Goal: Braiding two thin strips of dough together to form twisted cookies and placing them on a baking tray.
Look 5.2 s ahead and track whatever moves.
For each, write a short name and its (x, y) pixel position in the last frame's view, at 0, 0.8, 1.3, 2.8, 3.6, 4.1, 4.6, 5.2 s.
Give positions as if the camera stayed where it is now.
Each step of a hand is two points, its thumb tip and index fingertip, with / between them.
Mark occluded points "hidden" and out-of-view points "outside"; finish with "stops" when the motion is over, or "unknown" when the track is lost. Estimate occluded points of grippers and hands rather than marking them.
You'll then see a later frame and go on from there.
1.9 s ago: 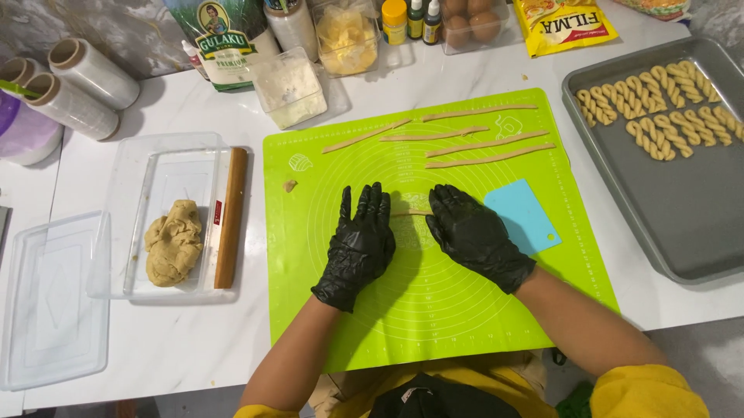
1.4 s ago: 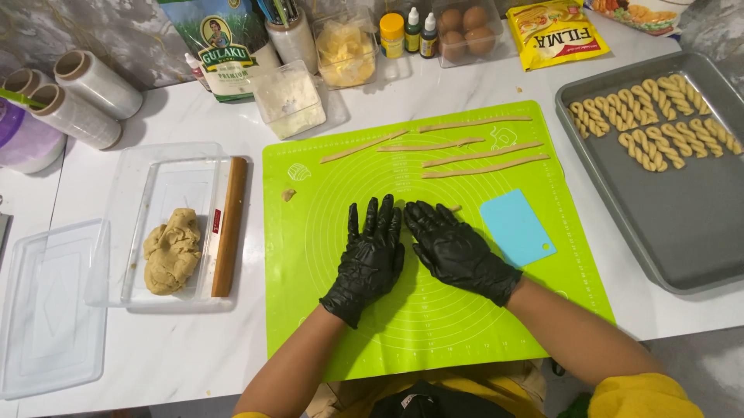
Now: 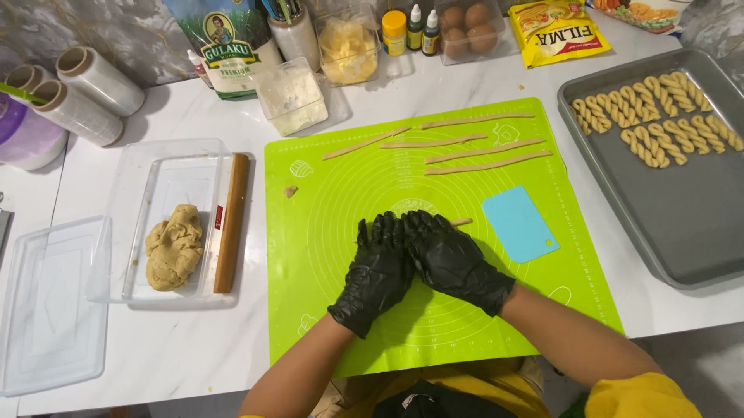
left hand: (410, 263)/(404, 222) (403, 251)/(398, 208) (405, 242)/(400, 201) (393, 238)/(385, 194) (396, 245)/(392, 209) (370, 233)/(379, 199) (368, 219)/(366, 206) (377, 228)/(377, 221)
right hand: (418, 247)/(419, 225) (415, 247)/(417, 202) (411, 241)/(416, 194) (413, 242)/(414, 204) (433, 245)/(429, 211) (453, 230)/(445, 192) (454, 223)/(459, 209) (452, 218)/(459, 209)

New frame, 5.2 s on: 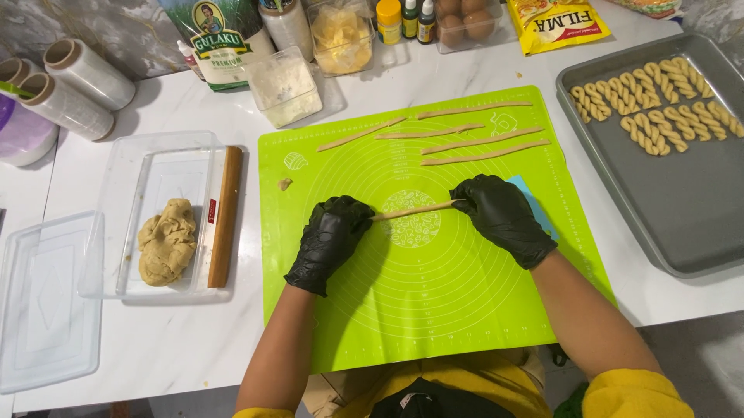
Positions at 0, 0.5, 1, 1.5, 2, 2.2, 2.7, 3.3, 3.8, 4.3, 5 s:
dough strip: (414, 210) (407, 211) (404, 207) (407, 207) (408, 208) (407, 208) (406, 207) (407, 207) (402, 207) (405, 206) (414, 228)
left hand: (374, 220)/(373, 213) (377, 214)/(377, 202) (367, 217)/(362, 195) (365, 206)/(370, 192) (362, 214)/(363, 196) (363, 212)/(370, 199) (358, 215)/(364, 185) (363, 210)/(367, 197) (362, 210)/(358, 195) (367, 205)/(367, 193) (404, 218)/(397, 183)
right hand: (450, 208)/(458, 200) (438, 202)/(434, 188) (444, 198)/(443, 187) (442, 199)/(437, 186) (447, 203)/(443, 189) (444, 202)/(442, 192) (451, 192)/(445, 195) (458, 186)/(446, 190) (446, 208)/(441, 196) (440, 202)/(438, 190) (418, 216)/(416, 201)

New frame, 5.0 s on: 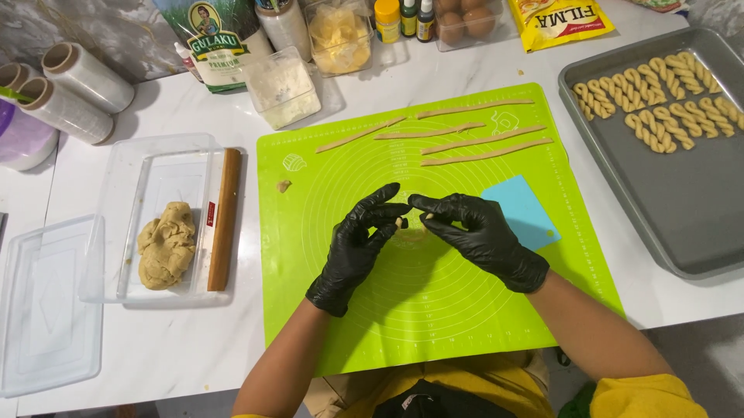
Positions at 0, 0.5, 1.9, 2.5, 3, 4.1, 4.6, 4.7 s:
dough strip: (412, 231) (415, 240) (426, 225) (419, 234) (418, 229) (416, 214) stops
left hand: (402, 221)/(394, 186) (411, 238)/(394, 188) (426, 242)/(417, 230) (424, 246)/(415, 222) (415, 233)/(418, 219) (411, 230)/(407, 204) (402, 226)/(401, 205) (400, 227)/(398, 207)
right hand: (415, 220)/(414, 204) (415, 241)/(413, 231) (423, 224)/(421, 226) (418, 214)/(420, 218) (431, 206)/(433, 209) (434, 200)/(440, 209) (432, 202)/(433, 210) (429, 205)/(434, 206)

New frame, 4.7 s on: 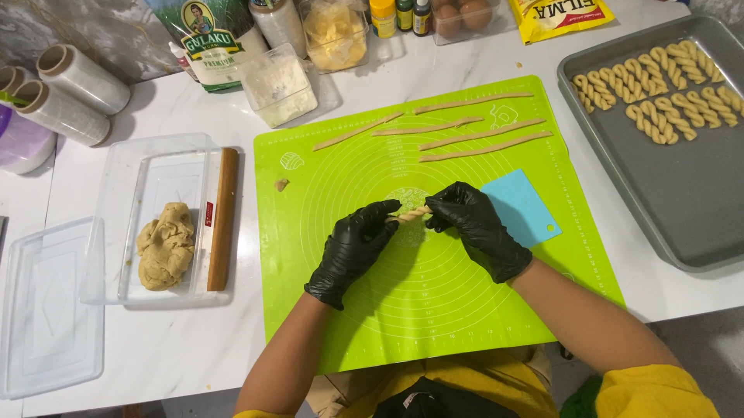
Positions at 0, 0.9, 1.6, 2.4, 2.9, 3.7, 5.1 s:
dough strip: (410, 215) (401, 216) (408, 213) (409, 214) (404, 216) (392, 215) (380, 220)
blue plastic dough scraper: (522, 209) (522, 209) (522, 209) (500, 219) (414, 196) (396, 186) (488, 212)
left hand: (397, 225)/(395, 205) (379, 222)/(376, 218) (394, 223)/(414, 197) (387, 227)/(407, 202) (388, 227)/(406, 205) (389, 226)/(398, 199) (377, 230)/(377, 210)
right hand: (427, 202)/(432, 203) (421, 211)/(417, 204) (426, 213)/(423, 205) (481, 240)/(528, 197) (425, 219)/(424, 169) (404, 225)/(399, 187) (407, 219)/(402, 221)

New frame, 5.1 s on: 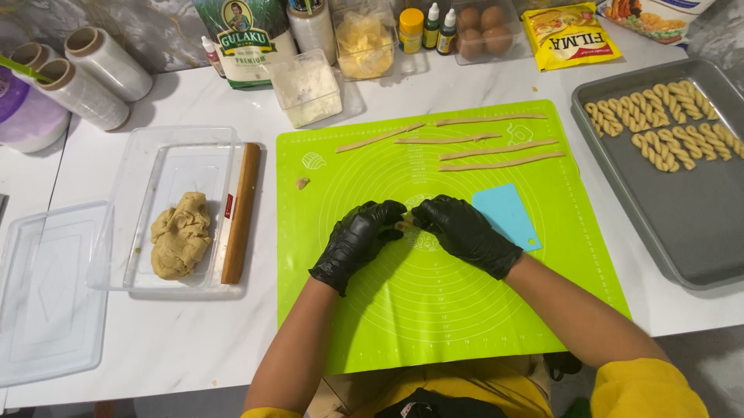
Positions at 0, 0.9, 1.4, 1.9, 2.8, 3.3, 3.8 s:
dough strip: (406, 222) (408, 221) (424, 217) (671, 171) hidden hidden (645, 154)
left hand: (402, 231)/(402, 212) (401, 220)/(400, 207) (390, 206)/(389, 192) (396, 208)/(400, 196) (391, 206)/(399, 197) (394, 206)/(399, 198) (447, 223)/(455, 200)
right hand: (428, 224)/(425, 225) (422, 232)/(398, 230) (448, 229)/(419, 222) (680, 198)/(656, 177) (632, 163)/(626, 133) (643, 167)/(625, 134) (475, 222)/(478, 190)

